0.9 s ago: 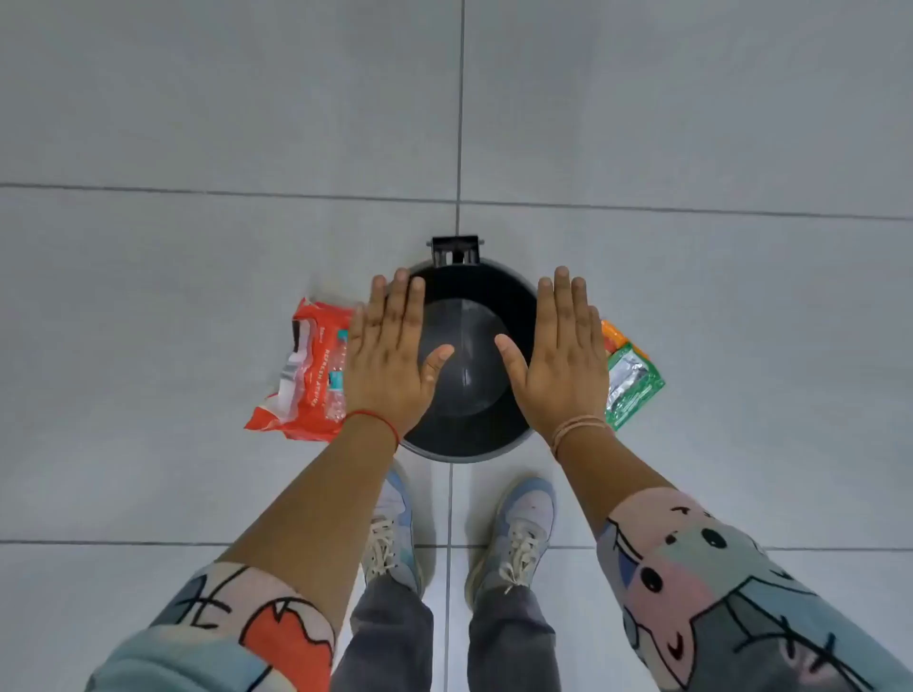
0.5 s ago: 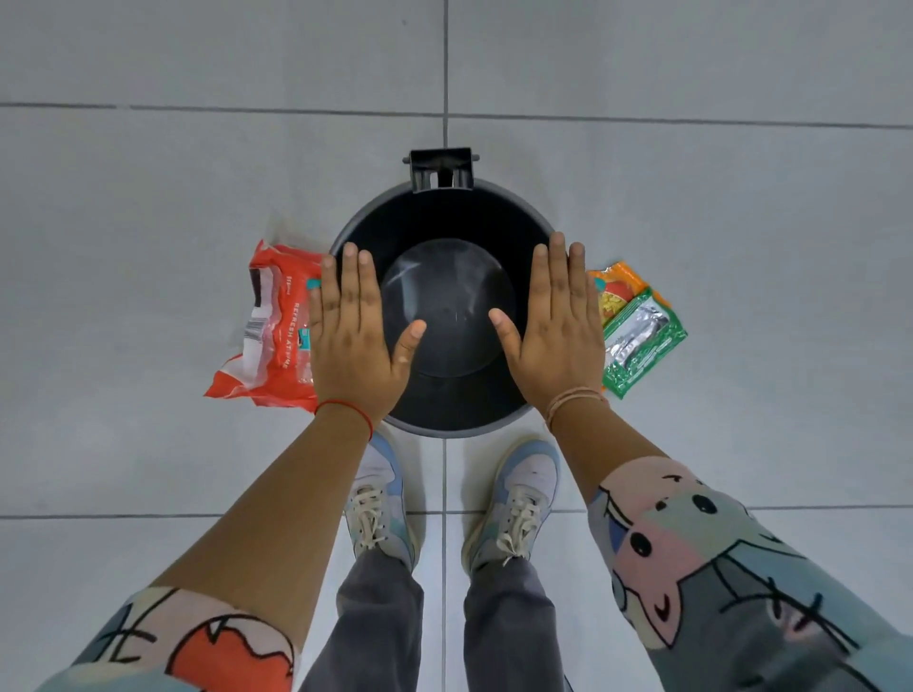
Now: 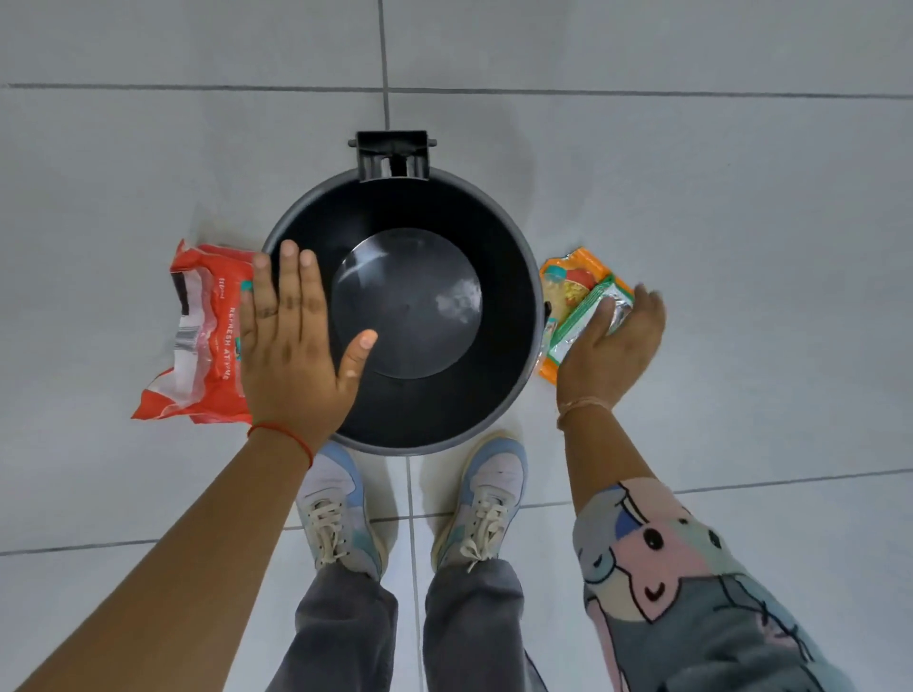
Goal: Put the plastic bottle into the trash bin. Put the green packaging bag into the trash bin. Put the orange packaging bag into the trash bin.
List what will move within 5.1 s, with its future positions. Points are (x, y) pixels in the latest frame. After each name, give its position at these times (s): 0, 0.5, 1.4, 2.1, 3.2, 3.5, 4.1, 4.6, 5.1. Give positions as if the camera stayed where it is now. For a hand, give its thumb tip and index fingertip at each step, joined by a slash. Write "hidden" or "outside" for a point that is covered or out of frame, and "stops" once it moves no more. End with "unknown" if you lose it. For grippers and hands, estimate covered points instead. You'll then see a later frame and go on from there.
clear plastic bottle with teal cap: (551, 314) (554, 294) (413, 303) (419, 320) (419, 320) (419, 320) (419, 320) hidden hidden
green packaging bag: (592, 317) (592, 317) (592, 317) (603, 326) (433, 290) (425, 317) stops
orange snack bag: (572, 290) (572, 290) (572, 290) (572, 290) (572, 290) (572, 290) (571, 306) (427, 281) (409, 305)
left hand: (370, 316)/(303, 251) (379, 317)/(309, 246) (376, 299)/(309, 244) (380, 304)/(315, 246) (345, 300)/(297, 246) (352, 299)/(300, 245) (357, 302)/(301, 244) (339, 298)/(296, 243) (370, 304)/(315, 249)
right hand: (614, 297)/(638, 287) (556, 315)/(574, 304) (406, 309)/(440, 278) (549, 346)/(575, 323) (395, 332)/(418, 295) (609, 239)/(631, 226) (542, 334)/(543, 330) (427, 322)/(425, 283) (450, 280)/(497, 223)

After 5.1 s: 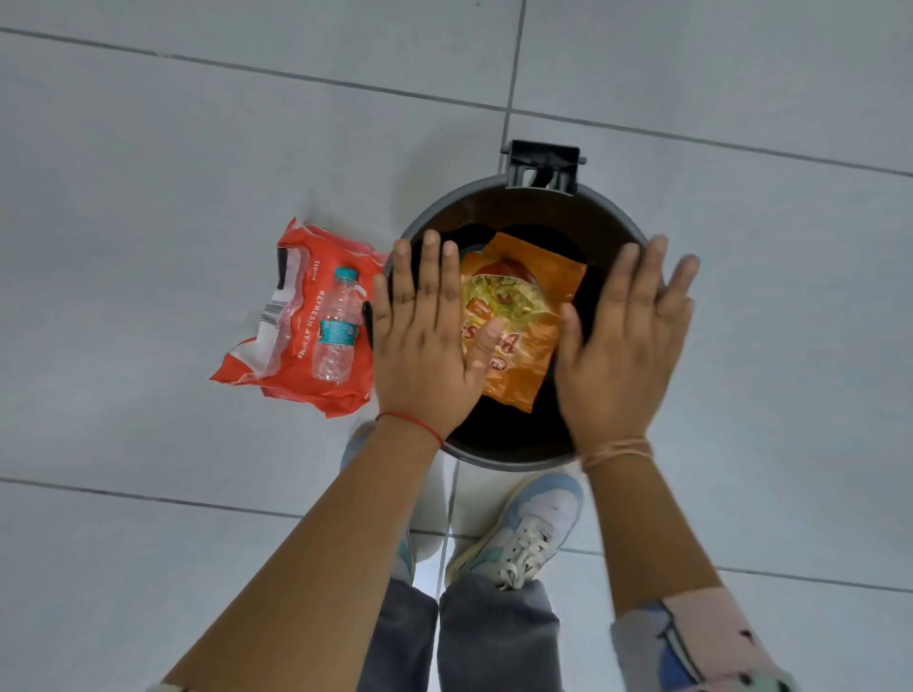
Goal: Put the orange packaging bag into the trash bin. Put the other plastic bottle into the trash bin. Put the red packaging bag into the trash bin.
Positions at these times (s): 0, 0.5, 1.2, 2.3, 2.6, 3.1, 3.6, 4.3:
clear plastic bottle with teal cap: (338, 328) (338, 328) (254, 272) (462, 290) (462, 290) (462, 290) hidden hidden
red Coca-Cola packaging bag: (304, 324) (304, 324) (304, 324) (304, 324) (298, 322) (290, 320) (474, 297) (489, 314)
left hand: (492, 306)/(442, 243) (288, 282)/(248, 269) (303, 298)/(210, 290) unknown
right hand: (569, 297)/(633, 248) (575, 307)/(643, 257) (583, 311)/(642, 256) (590, 310)/(647, 257) (585, 310)/(646, 256) (583, 307)/(644, 255) (610, 305)/(644, 259) (606, 307)/(640, 260)

